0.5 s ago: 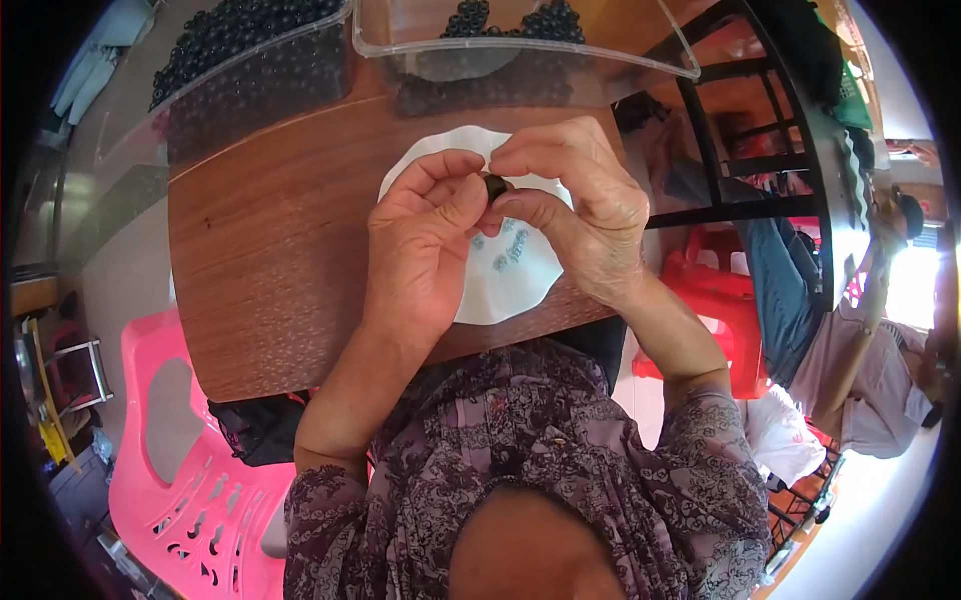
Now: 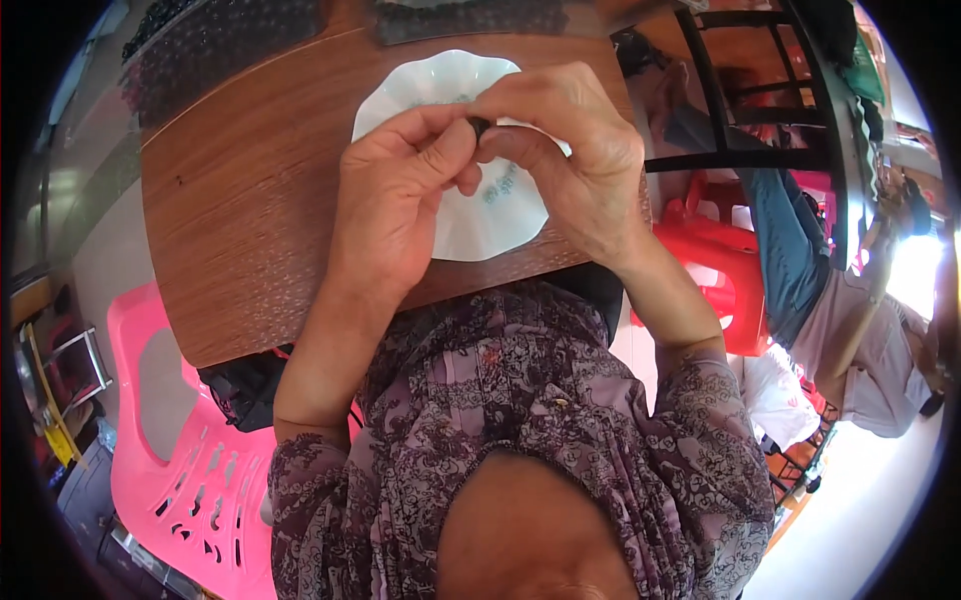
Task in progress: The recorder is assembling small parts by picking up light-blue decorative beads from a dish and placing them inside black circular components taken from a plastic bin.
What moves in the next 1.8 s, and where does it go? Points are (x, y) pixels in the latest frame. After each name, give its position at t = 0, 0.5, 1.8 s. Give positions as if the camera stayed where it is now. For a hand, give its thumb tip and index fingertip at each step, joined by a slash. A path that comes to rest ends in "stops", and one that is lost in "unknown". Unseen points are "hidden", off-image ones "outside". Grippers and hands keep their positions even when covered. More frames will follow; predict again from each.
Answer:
black circular component: (478, 127) (412, 117) (414, 124)
left hand: (461, 123)/(478, 111) (396, 115)/(417, 111) (398, 124)/(419, 115)
right hand: (495, 139)/(485, 104) (507, 141)/(495, 127) (529, 147)/(525, 129)

